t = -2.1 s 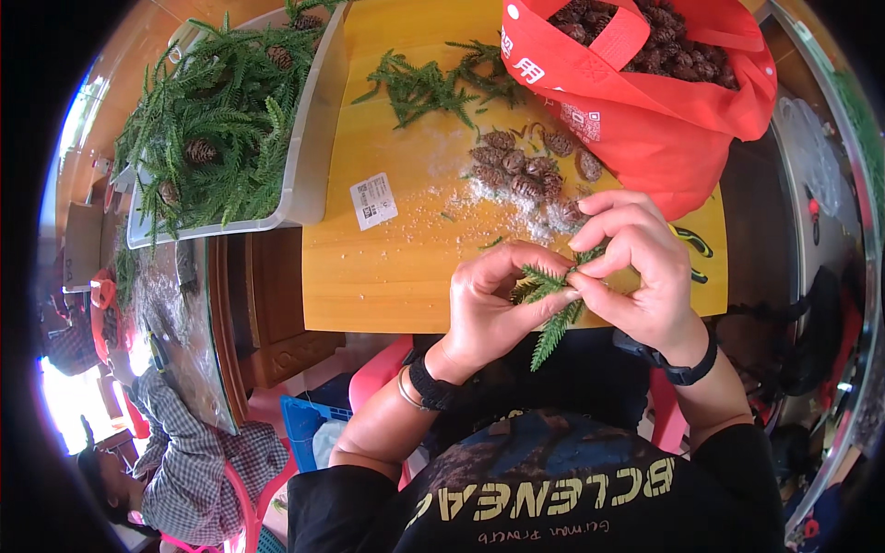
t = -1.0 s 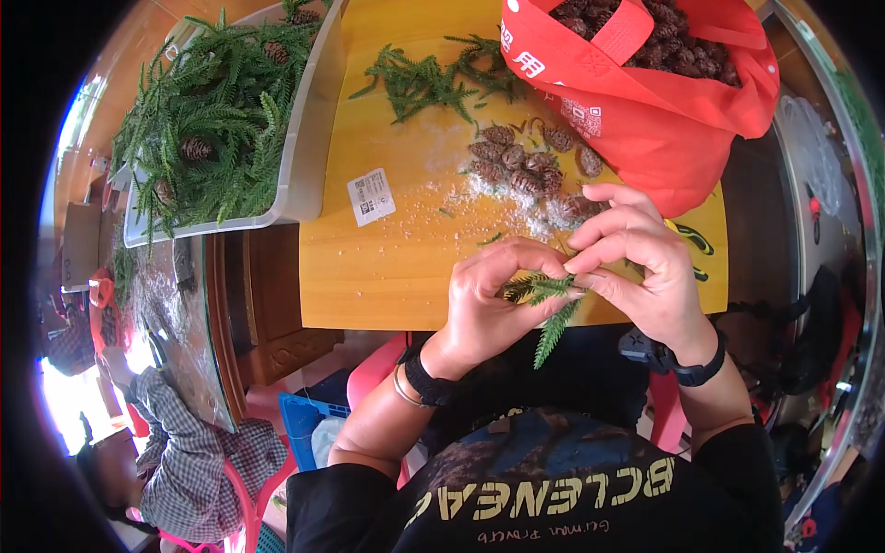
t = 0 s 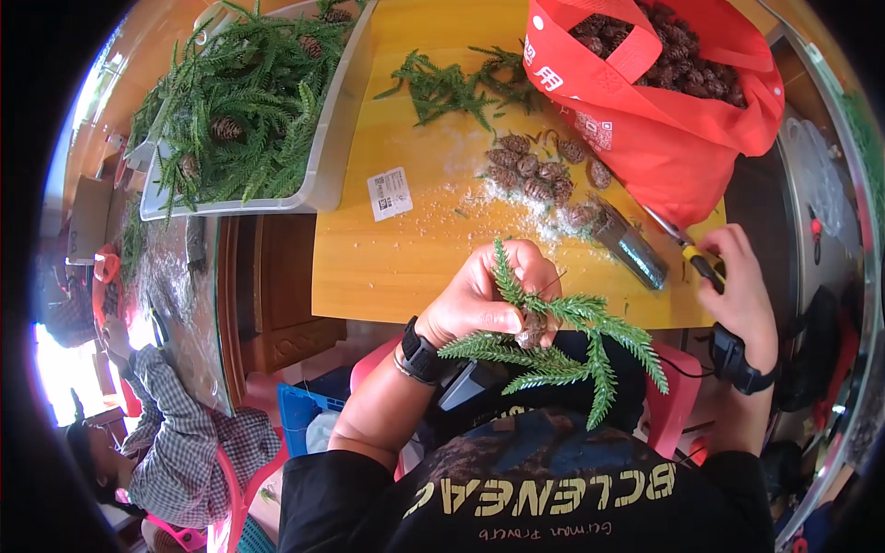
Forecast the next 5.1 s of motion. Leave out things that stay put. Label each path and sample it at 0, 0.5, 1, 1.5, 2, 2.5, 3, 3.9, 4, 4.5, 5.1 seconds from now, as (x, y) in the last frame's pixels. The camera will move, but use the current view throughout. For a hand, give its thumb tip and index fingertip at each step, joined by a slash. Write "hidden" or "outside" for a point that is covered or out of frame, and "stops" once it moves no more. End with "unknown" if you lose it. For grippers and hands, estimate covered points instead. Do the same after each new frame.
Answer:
green pine sprig with pine cones: (546, 325) (546, 334) (546, 334) (547, 337) (554, 324) (568, 282) (544, 256) (540, 320) (540, 321) (552, 309) (550, 255)
yellow and black needle-nose pliers: (689, 252) (636, 295) (632, 301) (624, 305) (635, 290) (648, 264) (616, 284) (632, 287) (628, 285) (632, 278) (630, 272)
left hand: (520, 326)/(516, 289) (520, 336)/(520, 303) (521, 334)/(532, 298) (521, 333)/(534, 302) (546, 322)/(538, 291) (563, 288)/(554, 260) (537, 258)/(530, 250) (521, 314)/(530, 279) (521, 316)/(533, 281) (535, 310)/(538, 275) (547, 262)/(535, 246)
right hand: (710, 280)/(711, 248) (653, 333)/(672, 316) (650, 329)/(664, 308) (650, 329)/(655, 309) (662, 319)/(677, 300) (688, 291)/(697, 274) (655, 316)/(668, 304) (664, 324)/(672, 295) (659, 324)/(668, 295) (664, 300)/(685, 283) (661, 306)/(675, 288)

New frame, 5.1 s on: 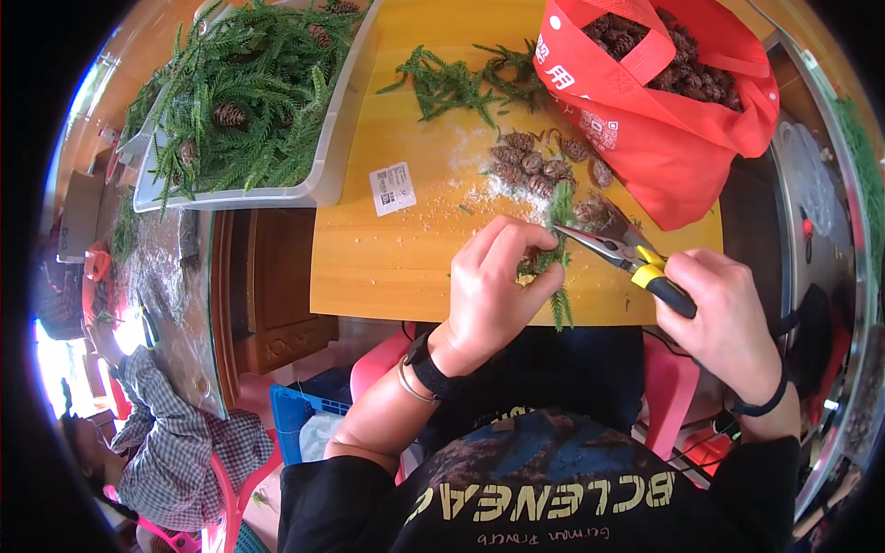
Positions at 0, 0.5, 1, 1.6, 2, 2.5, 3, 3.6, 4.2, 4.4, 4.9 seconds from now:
green pine sprig with pine cones: (556, 252) (570, 281) (573, 311) (574, 297) (587, 291) (584, 280) (589, 269) (590, 263) (590, 283) (591, 286) (594, 292)
yellow and black needle-nose pliers: (637, 267) (655, 218) (623, 215) stops
left hand: (552, 259)/(542, 243) (557, 283)/(546, 261) (561, 315)/(554, 284) (575, 305)/(568, 277) (579, 312)/(582, 269) (574, 295)/(578, 257) (582, 295)/(579, 238) (576, 269)/(577, 235) (584, 280)/(577, 261) (589, 279)/(583, 255) (587, 296)/(584, 276)
right hand: (664, 300)/(678, 283) (664, 257)/(676, 249) (623, 284)/(623, 255) (592, 281)/(607, 265) (605, 259)/(618, 246) (603, 284)/(603, 236) (603, 279)/(604, 229) (603, 280)/(601, 198) (632, 267)/(607, 252) (627, 268)/(611, 253) (619, 276)/(626, 259)

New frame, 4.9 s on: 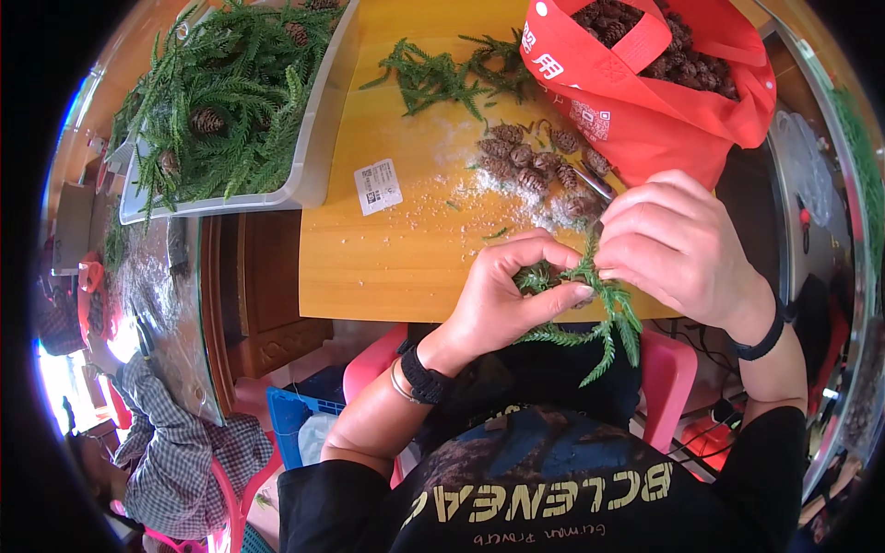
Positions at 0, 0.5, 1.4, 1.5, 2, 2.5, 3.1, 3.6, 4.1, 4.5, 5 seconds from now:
green pine sprig with pine cones: (589, 290) (585, 306) (589, 295) (585, 305) (594, 292) (584, 284) (594, 295) (583, 319) (585, 294) (573, 294) (563, 266)
yellow and black needle-nose pliers: (607, 195) (607, 195) (607, 195) (607, 195) (607, 195) (607, 195) (607, 195) (607, 195) (607, 195) (622, 210) (651, 212)
left hand: (582, 294)/(579, 273) (580, 297)/(581, 275) (582, 293)/(576, 270) (580, 296)/(582, 277) (586, 296)/(579, 272) (586, 291)/(582, 265) (584, 297)/(581, 274) (583, 308)/(584, 291) (576, 284)/(572, 265) (566, 272)/(578, 250) (551, 263)/(551, 253)
right hand: (615, 274)/(623, 257) (623, 282)/(617, 258) (625, 286)/(625, 257) (626, 287)/(627, 263) (625, 286)/(627, 263) (624, 276)/(638, 263) (633, 283)/(645, 270) (634, 286)/(643, 276) (651, 267)/(648, 231) (635, 241)/(638, 199) (663, 240)/(670, 195)

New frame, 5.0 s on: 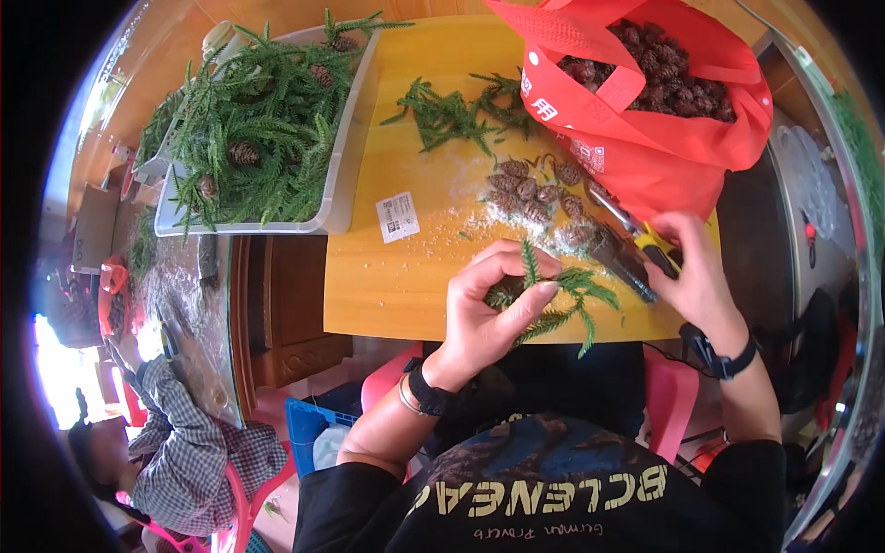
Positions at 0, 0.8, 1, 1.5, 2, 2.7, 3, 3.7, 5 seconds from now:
green pine sprig with pine cones: (556, 290) (551, 278) (549, 278) (549, 279) (548, 280) (555, 284) (555, 289) (547, 294) (535, 314)
yellow and black needle-nose pliers: (643, 238) (632, 296) (632, 296) (631, 292) (628, 294) (653, 280) (654, 277) (638, 282) (649, 328)
right hand: (657, 264)/(662, 221) (644, 330)/(675, 317) (642, 328)/(673, 316) (640, 323)/(672, 313) (639, 323)/(667, 312) (673, 306)/(695, 296) (674, 311)/(701, 297) (657, 315)/(685, 301) (682, 344)/(672, 345)

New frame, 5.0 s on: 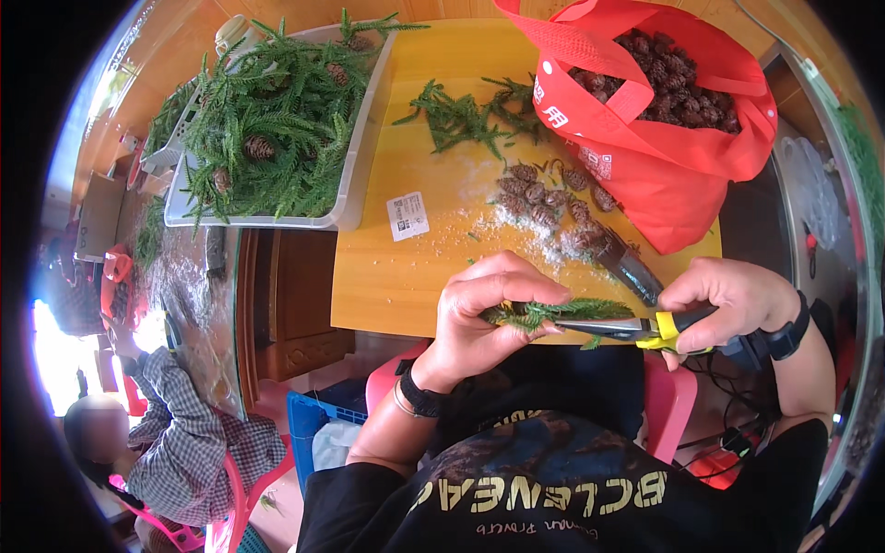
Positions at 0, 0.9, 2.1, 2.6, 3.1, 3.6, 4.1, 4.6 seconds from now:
yellow and black needle-nose pliers: (650, 330) (643, 284) (630, 297) (626, 296) (631, 299) (645, 290) (641, 295) (642, 299)
left hand: (562, 331)/(555, 302) (546, 301)/(539, 280) (548, 309)/(535, 303) (546, 306)/(535, 297) (552, 317)/(547, 309) (559, 314)/(542, 291) (566, 324)/(541, 297) (561, 329)/(551, 285)
right hand: (681, 347)/(671, 347) (661, 318)/(676, 295) (652, 317)/(671, 308) (645, 318)/(668, 308) (651, 327)/(666, 307) (658, 321)/(679, 303) (662, 314)/(683, 300) (661, 321)/(677, 308)

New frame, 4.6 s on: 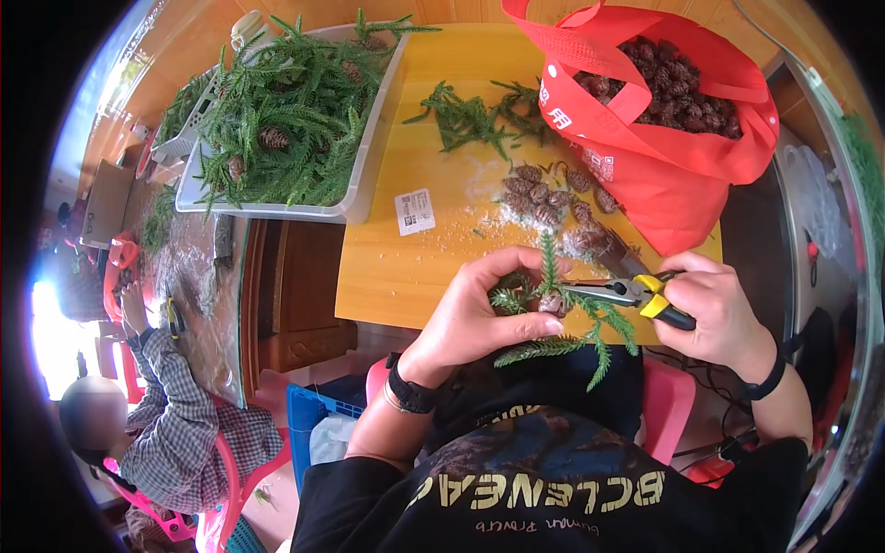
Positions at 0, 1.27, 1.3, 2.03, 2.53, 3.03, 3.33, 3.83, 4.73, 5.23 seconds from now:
green pine sprig with pine cones: (553, 304) (552, 292) (553, 292) (146, 121) hidden (298, 61) (314, 82) hidden hidden hidden
yellow and black needle-nose pliers: (640, 294) (663, 254) (662, 254) (658, 265) stops
left hand: (561, 320)/(552, 278) (552, 308)/(538, 282) (553, 306)/(539, 281) (122, 175)/(127, 146) unknown
right hand: (658, 318)/(674, 305) (669, 279)/(685, 274) (668, 279)/(684, 274) (805, 300)/(811, 280) unknown

